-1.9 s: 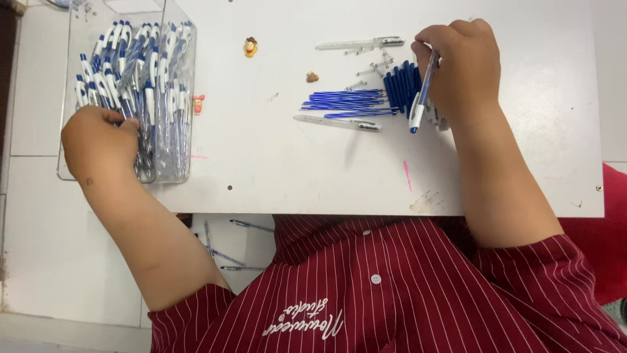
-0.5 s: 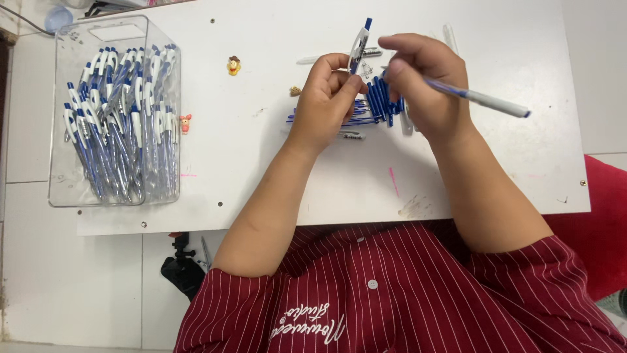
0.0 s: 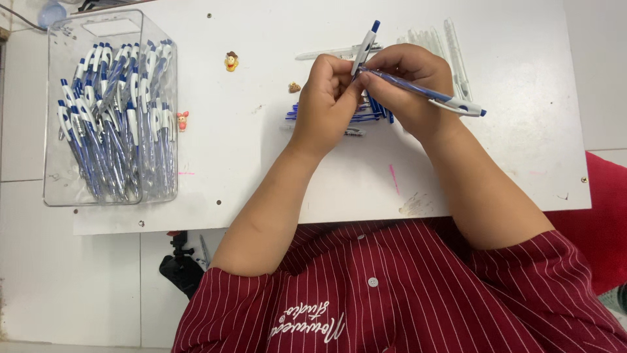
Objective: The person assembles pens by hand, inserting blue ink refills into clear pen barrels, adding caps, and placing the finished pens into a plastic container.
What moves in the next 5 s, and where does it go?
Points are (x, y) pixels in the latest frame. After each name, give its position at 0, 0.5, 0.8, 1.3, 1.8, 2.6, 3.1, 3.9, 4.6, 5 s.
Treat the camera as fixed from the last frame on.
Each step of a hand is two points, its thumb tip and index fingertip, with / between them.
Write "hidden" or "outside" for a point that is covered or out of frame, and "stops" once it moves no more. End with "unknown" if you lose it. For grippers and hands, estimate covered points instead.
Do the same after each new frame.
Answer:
blue and white click pen: (423, 92) (462, 75) (442, 77) (463, 61) (428, 90) (444, 82) (457, 54) (380, 136) (536, 61) (466, 49)
clear pen with white clip: (357, 69) (361, 72) (358, 98) (358, 103) (350, 90) (350, 93) (350, 97) (333, 106) (456, 16) hidden
dark blue pen plunger: (375, 27) (380, 30) (385, 39) (392, 52) (372, 31) (370, 36) (407, 60) hidden hidden hidden
thin blue ink refill: hidden hidden hidden hidden hidden hidden hidden hidden (382, 70) (357, 65)
left hand: (365, 76)/(355, 73) (365, 87)/(357, 69) (368, 103)/(376, 57) (369, 97)/(382, 58) (359, 86)/(362, 46) (357, 91)/(363, 42) (360, 91)/(372, 52) (325, 59)/(325, 63) (363, 79)/(369, 88) (345, 71)/(350, 80)
right hand: (363, 78)/(368, 70) (401, 45)/(389, 52) (386, 48)/(383, 53) (408, 30)/(398, 34) (371, 72)/(360, 50) (419, 45)/(380, 34) (406, 35)/(412, 37) (344, 116)/(337, 101) outside/(484, 8) (439, 38)/(445, 36)

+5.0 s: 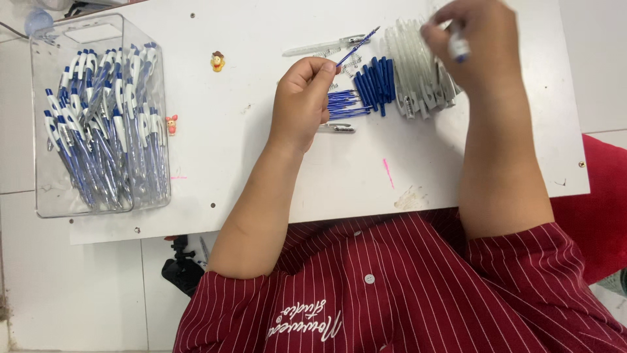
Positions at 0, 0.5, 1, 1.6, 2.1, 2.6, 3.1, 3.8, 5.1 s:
blue and white click pen: (456, 37) (428, 67) (397, 83) (394, 80) (391, 87) (392, 88) (398, 80) (390, 105) (407, 85)
clear pen with white clip: hidden hidden hidden hidden hidden hidden (78, 151) (223, 63) (341, 67)
thin blue ink refill: (343, 59) (339, 66) (312, 97) hidden hidden hidden hidden hidden hidden
left hand: (331, 66)/(337, 75) (326, 70)/(331, 78) (299, 92)/(303, 93) (144, 89)/(138, 83) (110, 132)/(115, 135) (108, 143)/(118, 145) (49, 162)/(65, 160) (158, 89)/(148, 81) (344, 74)/(350, 60)
right hand: (427, 27)/(434, 24) (383, 42)/(387, 45) (369, 55)/(366, 56) (384, 43)/(385, 35) (391, 49)/(385, 46) (399, 54)/(387, 56) (399, 40)/(397, 35) (346, 71)/(341, 52) (353, 73)/(354, 64)

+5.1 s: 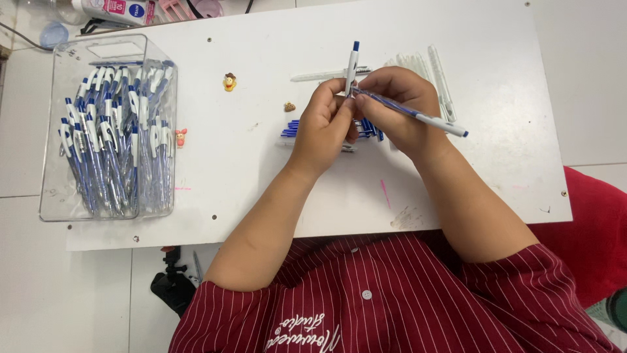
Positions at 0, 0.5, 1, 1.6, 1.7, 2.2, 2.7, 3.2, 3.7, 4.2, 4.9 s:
blue and white click pen: (409, 113) (414, 111) (449, 82) (418, 113) (417, 113) (444, 89) (484, 64) (397, 107) (470, 75) (413, 131) (360, 151)
clear pen with white clip: (349, 93) (350, 98) (357, 135) (341, 124) (341, 125) (345, 133) (354, 139) (350, 131) (354, 137) (299, 104) (308, 103)
dark blue pen plunger: (356, 47) (356, 51) (387, 81) (363, 61) (362, 62) (372, 69) (411, 60) hidden hidden hidden hidden
thin blue ink refill: hidden hidden hidden hidden hidden hidden (388, 84) (374, 73) (394, 80) hidden hidden
left hand: (352, 100)/(356, 87) (352, 107)/(353, 102) (358, 136)/(375, 87) (342, 123)/(356, 70) (343, 125)/(355, 71) (350, 133)/(364, 75) (356, 137)/(382, 92) (350, 131)/(370, 80) (357, 137)/(383, 90) (301, 104)/(297, 43) (301, 83)/(278, 65)
right hand: (361, 99)/(361, 92) (363, 96)/(364, 93) (391, 63)/(383, 76) (367, 97)/(355, 79) (367, 96)/(353, 78) (406, 55)/(379, 59) (435, 42)/(431, 44) (392, 88)/(392, 80) (411, 52)/(407, 61) (364, 87)/(368, 89) (321, 131)/(324, 111)

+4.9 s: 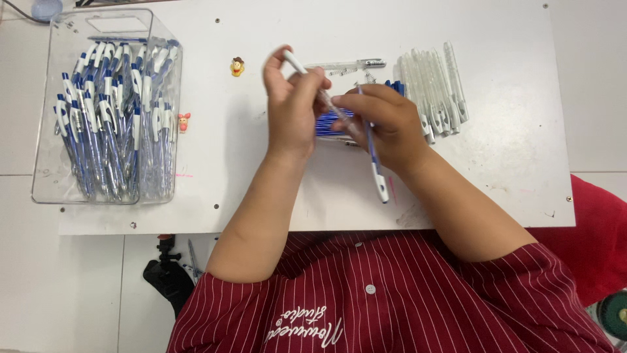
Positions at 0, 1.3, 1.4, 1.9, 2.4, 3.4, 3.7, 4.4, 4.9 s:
blue and white click pen: (372, 145) (428, 79) (428, 80) (428, 81) (428, 85) (437, 103) (431, 106) (447, 84) (476, 71)
clear pen with white clip: hidden hidden hidden hidden hidden (359, 81) (362, 86) (368, 126) (348, 118)
dark blue pen plunger: hidden hidden hidden hidden hidden (371, 29) (376, 34) (381, 46) (385, 54)
left hand: (315, 71)/(291, 51) (330, 86)/(329, 72) (310, 81)/(306, 64) (105, 143)/(88, 141) (100, 134)/(95, 148) (351, 77)/(372, 67) (355, 83)/(374, 67) (378, 111)/(395, 70) (367, 93)/(376, 63)
right hand: (333, 123)/(338, 102) (416, 58)/(427, 70) (419, 59)/(429, 72) (430, 56)/(436, 61) (428, 61)/(431, 64) (381, 84)/(383, 71) (378, 88)/(376, 79) (402, 57)/(393, 69) (436, 41)/(404, 36)

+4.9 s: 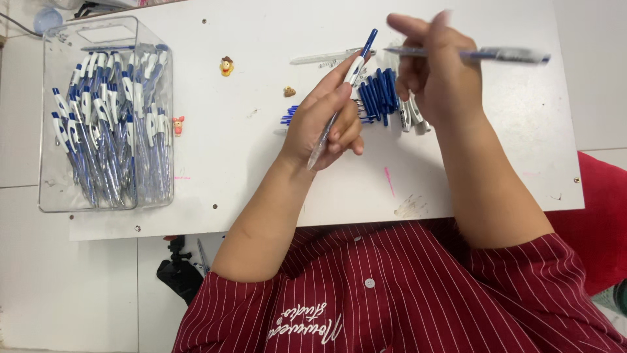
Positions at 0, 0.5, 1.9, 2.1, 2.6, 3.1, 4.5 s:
blue and white click pen: (466, 54) (424, 96) (383, 105) (370, 123) (384, 138) (494, 58) (440, 64)
clear pen with white clip: (335, 113) (345, 116) (330, 106) (325, 106) (358, 115) (443, 19) hidden
thin blue ink refill: hidden hidden (332, 47) (327, 44) (346, 60) (365, 75) hidden
left hand: (351, 86)/(361, 53) (362, 96)/(356, 50) (340, 78)/(329, 45) (331, 74)/(325, 46) (320, 67)/(326, 64) (338, 92)/(347, 103) (189, 113)/(188, 110)
right hand: (420, 25)/(388, 22) (370, 76)/(353, 58) (360, 96)/(353, 71) (343, 104)/(334, 94) (343, 109)/(346, 103) (459, 3)/(450, 16) (420, 66)/(434, 60)

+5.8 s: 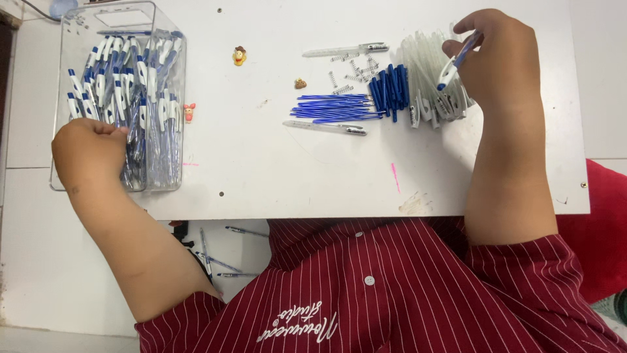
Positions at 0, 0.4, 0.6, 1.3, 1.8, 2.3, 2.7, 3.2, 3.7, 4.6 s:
blue and white click pen: (459, 59) (463, 57) (459, 63) (478, 68) (429, 99) (447, 79) (464, 66) (426, 97) (459, 76) (406, 87)
clear pen with white clip: hidden (72, 84) (182, 54) (363, 82) (357, 88) (352, 107) (352, 120) (343, 110) (343, 116) (347, 113)
dark blue pen plunger: hidden hidden hidden (377, 34) (370, 27) (380, 46) (400, 57) (372, 40) (374, 39) hidden
left hand: (122, 132)/(119, 137) (74, 120)/(81, 120) (178, 92)/(179, 52) (366, 86)/(382, 78) (356, 89)/(371, 53) (355, 108)/(373, 57) (354, 119)/(383, 66) (347, 109)/(363, 51) (348, 116)/(367, 52) (345, 106)/(364, 61)
right hand: (449, 45)/(457, 33) (445, 24)/(457, 20) (427, 24)/(425, 13) (441, 29)/(395, 30) (372, 85)/(371, 74) (406, 46)/(382, 45) (423, 28)/(402, 40) (373, 81)/(370, 65) (431, 35)/(388, 43) (380, 63)/(400, 68)

